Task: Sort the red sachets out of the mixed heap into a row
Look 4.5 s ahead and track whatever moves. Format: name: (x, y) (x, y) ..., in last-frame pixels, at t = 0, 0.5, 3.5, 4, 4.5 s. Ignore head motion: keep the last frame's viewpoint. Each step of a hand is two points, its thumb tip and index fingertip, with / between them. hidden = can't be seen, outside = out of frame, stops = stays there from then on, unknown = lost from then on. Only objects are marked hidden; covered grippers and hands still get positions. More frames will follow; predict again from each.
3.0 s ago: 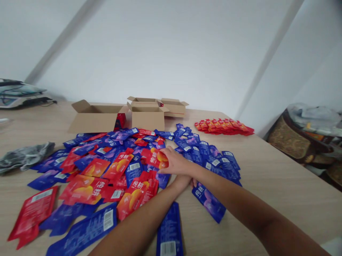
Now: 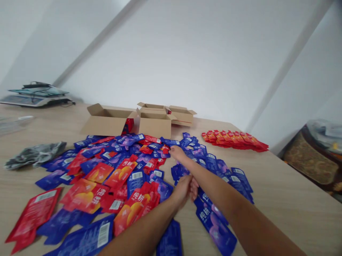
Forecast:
red sachet: (170, 148) (173, 149) hidden (257, 142) (249, 136)

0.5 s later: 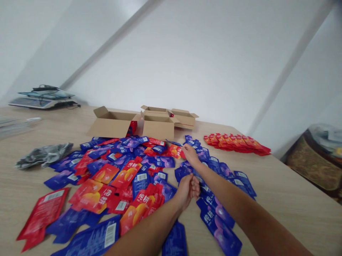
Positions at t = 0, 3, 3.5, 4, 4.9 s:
red sachet: (176, 151) hidden (259, 145) (251, 139) hidden

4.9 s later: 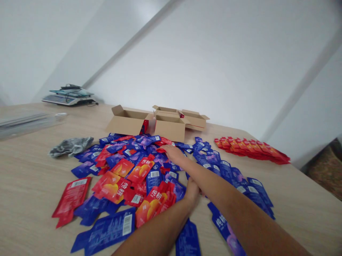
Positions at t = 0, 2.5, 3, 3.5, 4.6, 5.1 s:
red sachet: (163, 149) hidden (282, 150) (293, 145) hidden hidden
red sachet: hidden hidden hidden (223, 164) hidden (283, 147)

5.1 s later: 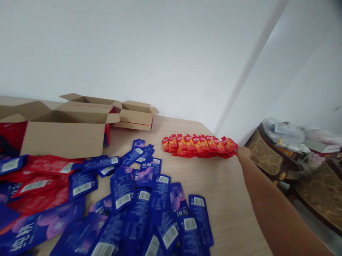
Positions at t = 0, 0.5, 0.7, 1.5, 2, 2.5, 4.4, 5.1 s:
red sachet: (230, 145) (228, 154) (237, 168) hidden hidden hidden hidden hidden
red sachet: hidden hidden hidden hidden hidden hidden (226, 155) (221, 230)
red sachet: hidden hidden hidden hidden hidden (62, 174) (62, 174) (57, 181)
right hand: (233, 143)/(235, 141) (222, 149)/(219, 152) (157, 182)/(154, 178) (26, 203)/(31, 196) (59, 213)/(53, 217) outside (226, 148)/(221, 152) (63, 191)/(58, 189)

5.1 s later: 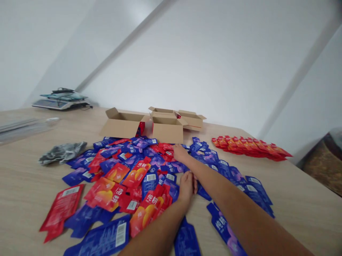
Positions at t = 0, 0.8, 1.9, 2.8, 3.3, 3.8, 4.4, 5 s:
red sachet: (168, 148) (207, 177) (223, 188) (256, 156) (267, 149) (273, 144) (278, 149) hidden
red sachet: hidden hidden hidden (170, 151) (170, 151) (170, 151) (171, 155) (195, 154)
left hand: (192, 169)/(195, 179) (214, 184)/(210, 184) (204, 171)/(199, 180) (198, 168)/(197, 188) unknown
right hand: (176, 151)/(173, 150) (212, 180)/(209, 183) (227, 185)/(225, 189) (258, 162)/(256, 167) unknown

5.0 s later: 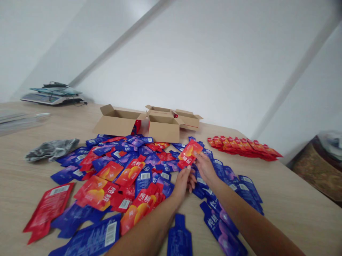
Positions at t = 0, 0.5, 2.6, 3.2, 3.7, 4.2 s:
red sachet: (190, 154) (203, 178) (274, 151) stops
red sachet: (159, 146) (159, 146) (159, 146) (156, 147) (159, 149) (193, 177)
left hand: (189, 166)/(195, 173) (202, 175)/(200, 183) (197, 174)/(197, 194) (194, 173)/(194, 190) (198, 175)/(196, 191) (196, 171)/(198, 175)
right hand: (194, 153)/(192, 153) (213, 178)/(209, 183) (252, 140)/(251, 143) (165, 151)/(160, 148) (163, 150)/(162, 150) (211, 195)/(198, 191)

